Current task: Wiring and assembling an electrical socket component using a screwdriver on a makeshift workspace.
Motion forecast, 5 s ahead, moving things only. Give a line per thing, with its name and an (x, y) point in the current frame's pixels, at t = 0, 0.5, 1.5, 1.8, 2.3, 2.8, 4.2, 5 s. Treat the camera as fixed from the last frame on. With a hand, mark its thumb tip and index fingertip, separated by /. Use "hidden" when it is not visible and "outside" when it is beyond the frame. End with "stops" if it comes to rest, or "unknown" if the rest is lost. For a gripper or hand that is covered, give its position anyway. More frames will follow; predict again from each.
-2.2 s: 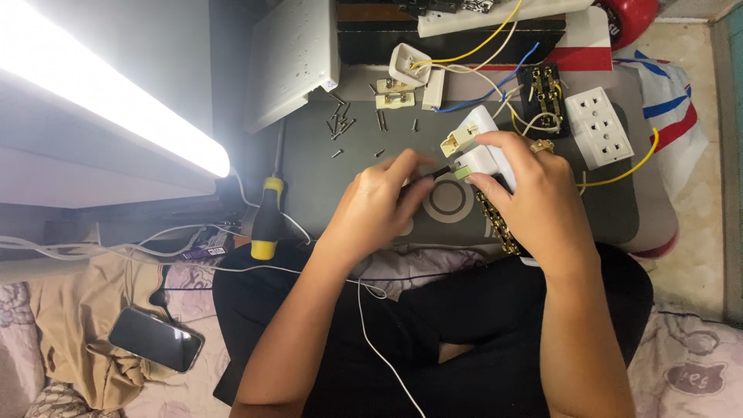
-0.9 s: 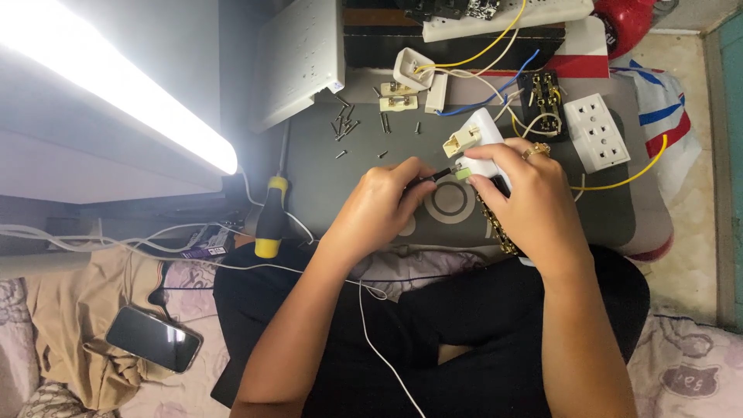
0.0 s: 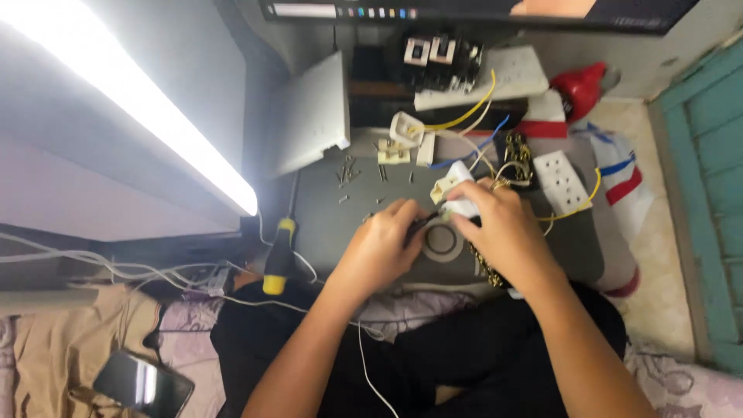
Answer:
small black screwdriver: (420, 223) (419, 222) (424, 221) (420, 221) (417, 224) (417, 224) (418, 212) (412, 206)
white socket panel with fuse holder: (479, 223) (476, 220) (479, 220) (476, 220) (476, 219) (473, 220) (472, 217) (462, 217)
left hand: (419, 234)/(420, 219) (416, 236)/(416, 224) (421, 235)/(420, 222) (419, 228)/(416, 229) (427, 232)/(417, 222) (421, 233)/(413, 230) (442, 221)/(434, 215) (431, 222)/(432, 220)
right hand: (456, 220)/(450, 201) (451, 209)/(453, 196) (454, 218)/(457, 195) (451, 219)/(454, 195) (453, 218)/(457, 197) (449, 219)/(453, 197) (449, 227)/(458, 202) (443, 241)/(450, 216)

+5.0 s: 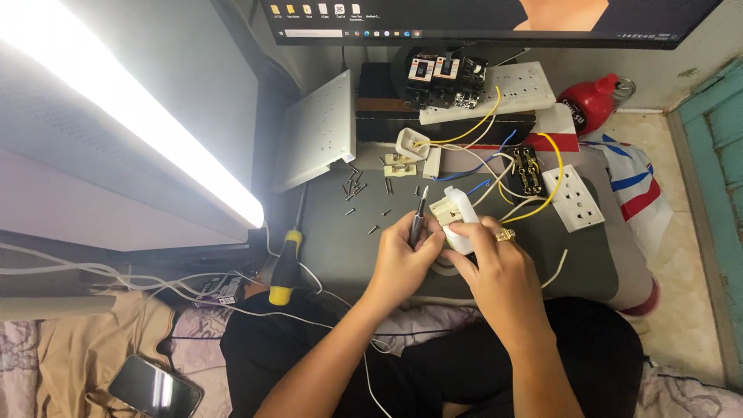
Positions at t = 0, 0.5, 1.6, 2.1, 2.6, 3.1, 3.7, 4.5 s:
small black screwdriver: (418, 221) (427, 225) (423, 219) (422, 219) (414, 213) (457, 241) (455, 251) (449, 253)
white socket panel with fuse holder: (468, 232) (468, 234) (464, 233) (488, 241) (497, 249) (499, 241) (505, 247) (503, 250)
white switch with green rocker: (456, 237) (457, 239) (450, 239) (468, 232) (497, 227) (491, 225) (482, 233) (476, 234)
left hand: (437, 237)/(438, 235) (437, 232)/(421, 244) (433, 232)/(430, 243) (426, 228)/(427, 236) (412, 224)/(410, 215) (445, 249)/(444, 241) (449, 258)/(446, 254) (440, 265)/(440, 252)
right hand: (449, 256)/(455, 231) (453, 255)/(457, 229) (442, 256)/(448, 232) (459, 242)/(473, 218) (505, 228)/(515, 207) (502, 229)/(518, 215) (485, 242)/(501, 223) (480, 238)/(493, 220)

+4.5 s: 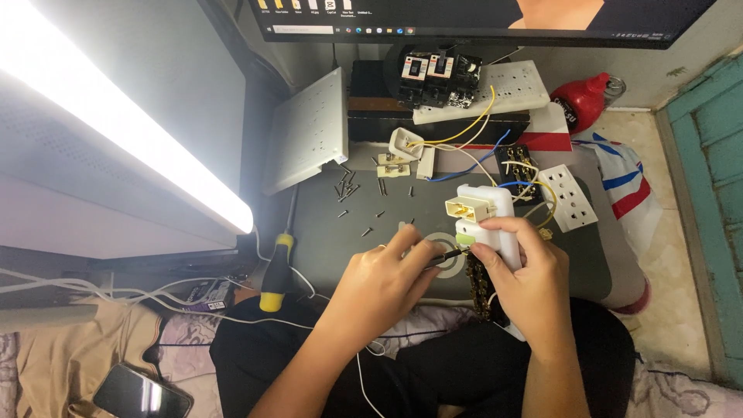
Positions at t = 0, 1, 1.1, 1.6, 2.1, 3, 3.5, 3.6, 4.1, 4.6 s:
right hand: (474, 241)/(487, 223) (469, 234)/(478, 216) (467, 241)/(479, 214) (464, 241)/(473, 215) (463, 244)/(470, 216) (476, 244)/(468, 217) (472, 247)/(464, 216) (473, 246)/(464, 217) (470, 251)/(464, 220) (470, 255)/(463, 226)

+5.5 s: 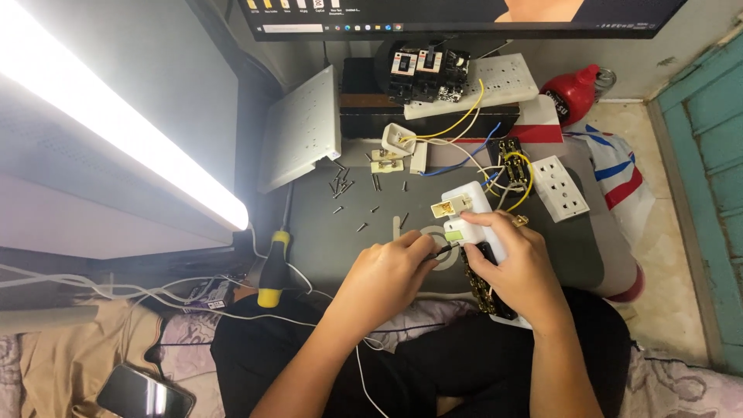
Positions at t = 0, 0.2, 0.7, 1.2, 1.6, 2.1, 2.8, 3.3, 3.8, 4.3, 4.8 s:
small black screwdriver: (438, 252) (436, 252) (439, 253) (440, 255) (414, 241) (430, 235) (428, 231) (435, 227) (430, 216) (439, 224) (438, 222)
white socket panel with fuse holder: (483, 251) (482, 252) (482, 253) (482, 249) (473, 241) (462, 248) (466, 244) (457, 254) stops
white switch with green rocker: (459, 232) (459, 234) (458, 235) (461, 234) (467, 231) (460, 235) (465, 228) (449, 227) (445, 224) (453, 229) (455, 226)
left hand: (427, 265)/(429, 257) (426, 263)/(428, 257) (431, 262)/(431, 257) (433, 267)/(434, 256) (426, 250)/(420, 233) (438, 243)/(436, 216) (442, 243)/(439, 214) (437, 240)/(434, 210) (435, 241)/(427, 210) (443, 241)/(436, 214) (446, 241)/(438, 212)
right hand: (467, 244)/(463, 218) (468, 243)/(464, 219) (468, 244)/(465, 218) (468, 245)/(469, 218) (476, 243)/(485, 209) (466, 247)/(479, 215) (472, 240)/(485, 207) (470, 229)/(485, 202) (467, 242)/(480, 203) (468, 231)/(459, 229) (476, 227)/(454, 231)

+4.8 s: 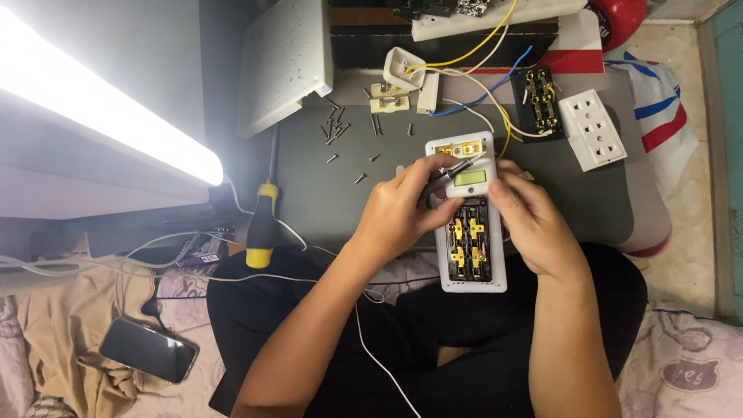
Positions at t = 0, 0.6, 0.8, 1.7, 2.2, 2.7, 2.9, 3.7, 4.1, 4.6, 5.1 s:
small black screwdriver: (450, 173) (458, 175) (456, 176) (450, 211) (387, 160) (451, 184) (450, 193) (434, 192) (440, 212) (430, 220) (439, 225)
white socket panel with fuse holder: (468, 211) (470, 216) (470, 216) (470, 223) (468, 221) (476, 212) (476, 213) (479, 214) stops
white switch with green rocker: (470, 178) (472, 185) (471, 185) (469, 187) (470, 192) (473, 189) (469, 187) (485, 199) (483, 210) stops
left hand: (458, 196)/(451, 161) (459, 201)/(456, 167) (457, 202)/(454, 168) (455, 214)/(452, 201) (383, 188)/(373, 166) (457, 207)/(455, 172) (449, 201)/(451, 168) (472, 214)/(455, 174) (465, 224)/(450, 185) stops
right hand: (495, 179)/(469, 183) (485, 181)/(464, 190) (484, 182)/(462, 188) (461, 184)/(456, 190) (473, 185)/(471, 182) (510, 165)/(512, 160) (513, 166)/(509, 143) (505, 197)/(519, 140) (508, 206)/(521, 140) (509, 208)/(539, 139) (515, 206)/(530, 146)

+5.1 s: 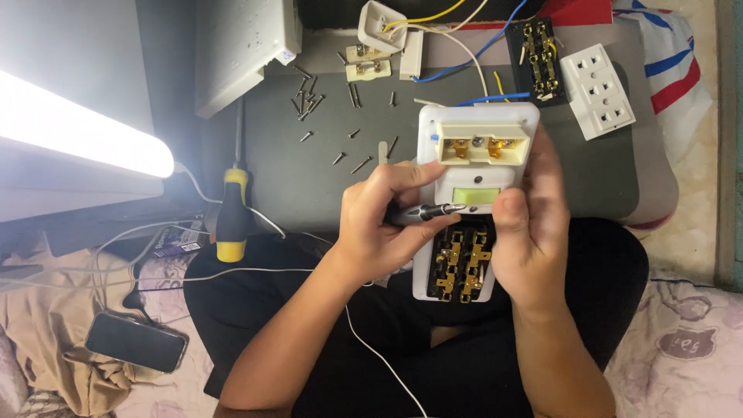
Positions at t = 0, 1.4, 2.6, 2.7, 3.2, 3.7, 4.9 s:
small black screwdriver: (423, 214) (435, 221) (439, 218) (441, 212) (440, 224) (441, 221) (438, 202)
white switch with green rocker: (476, 194) (482, 198) (485, 192) (483, 187) (480, 196) (482, 190) (487, 183)
left hand: (453, 212)/(439, 164) (452, 213)/(435, 174) (455, 213)/(436, 174) (453, 207)/(436, 169) (450, 213)/(426, 177) (447, 206)/(430, 174) (464, 199)/(446, 156)
right hand: (510, 192)/(528, 117) (513, 202)/(532, 118) (526, 190)/(523, 117) (519, 186)/(518, 115) (508, 199)/(520, 119) (512, 191)/(516, 119) (515, 184)/(529, 110)

